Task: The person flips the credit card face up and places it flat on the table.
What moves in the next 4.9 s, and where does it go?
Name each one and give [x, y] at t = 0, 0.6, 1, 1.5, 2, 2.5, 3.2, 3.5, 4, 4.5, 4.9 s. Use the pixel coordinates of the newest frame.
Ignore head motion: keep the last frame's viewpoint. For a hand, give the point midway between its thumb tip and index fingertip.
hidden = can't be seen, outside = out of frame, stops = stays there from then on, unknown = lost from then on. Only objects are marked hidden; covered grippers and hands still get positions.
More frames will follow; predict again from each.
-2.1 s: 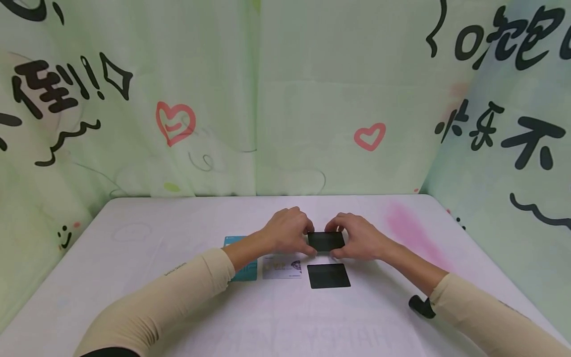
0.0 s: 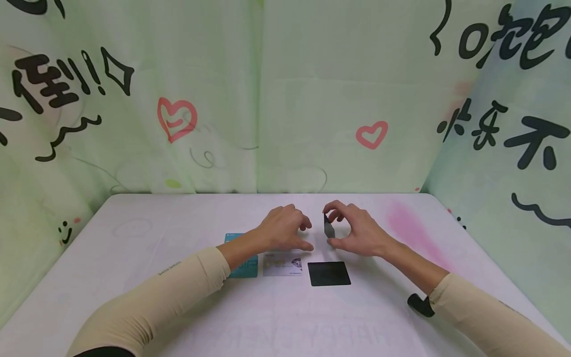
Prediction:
black VIP card: [328, 227] [326, 228] [325, 227] [325, 228] [323, 234] [323, 238] stops
right hand: [333, 226] [337, 225] [336, 225] [338, 226] [338, 234] [338, 237] stops

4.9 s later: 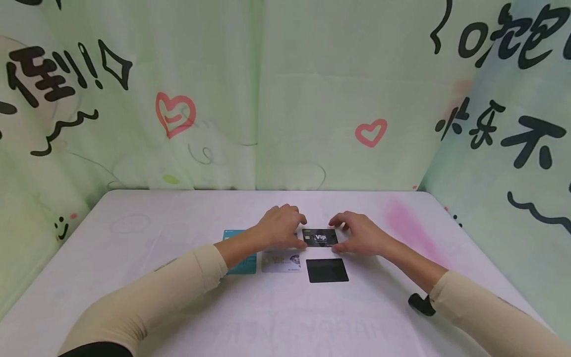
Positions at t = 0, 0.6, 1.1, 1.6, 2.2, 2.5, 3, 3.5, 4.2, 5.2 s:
plain black chip card: [327, 270] [327, 270] [327, 270] [326, 270] [325, 271] [325, 269] [325, 268] [326, 268] [330, 263] [332, 259]
left hand: [313, 234] [315, 247] [318, 259] [321, 268] [321, 271] [320, 269] [320, 267] [321, 267] [325, 263] [328, 263]
right hand: [338, 235] [343, 245] [342, 262] [346, 266] [346, 268] [345, 268] [345, 269] [347, 268] [344, 264] [337, 260]

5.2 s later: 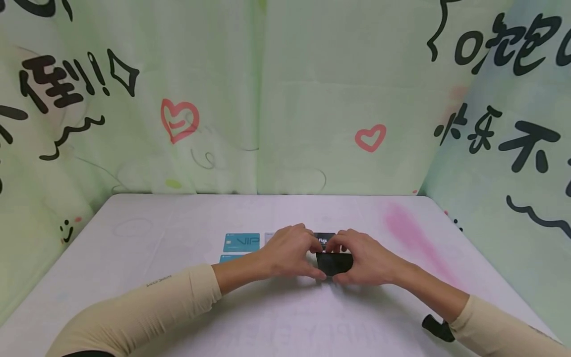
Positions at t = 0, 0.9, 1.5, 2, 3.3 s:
plain black chip card: [334, 263] [334, 256] [332, 249] [332, 256] [325, 263]
left hand: [329, 266] [325, 262] [327, 260] [321, 261] [316, 264]
right hand: [338, 263] [340, 249] [343, 247] [345, 255] [344, 263]

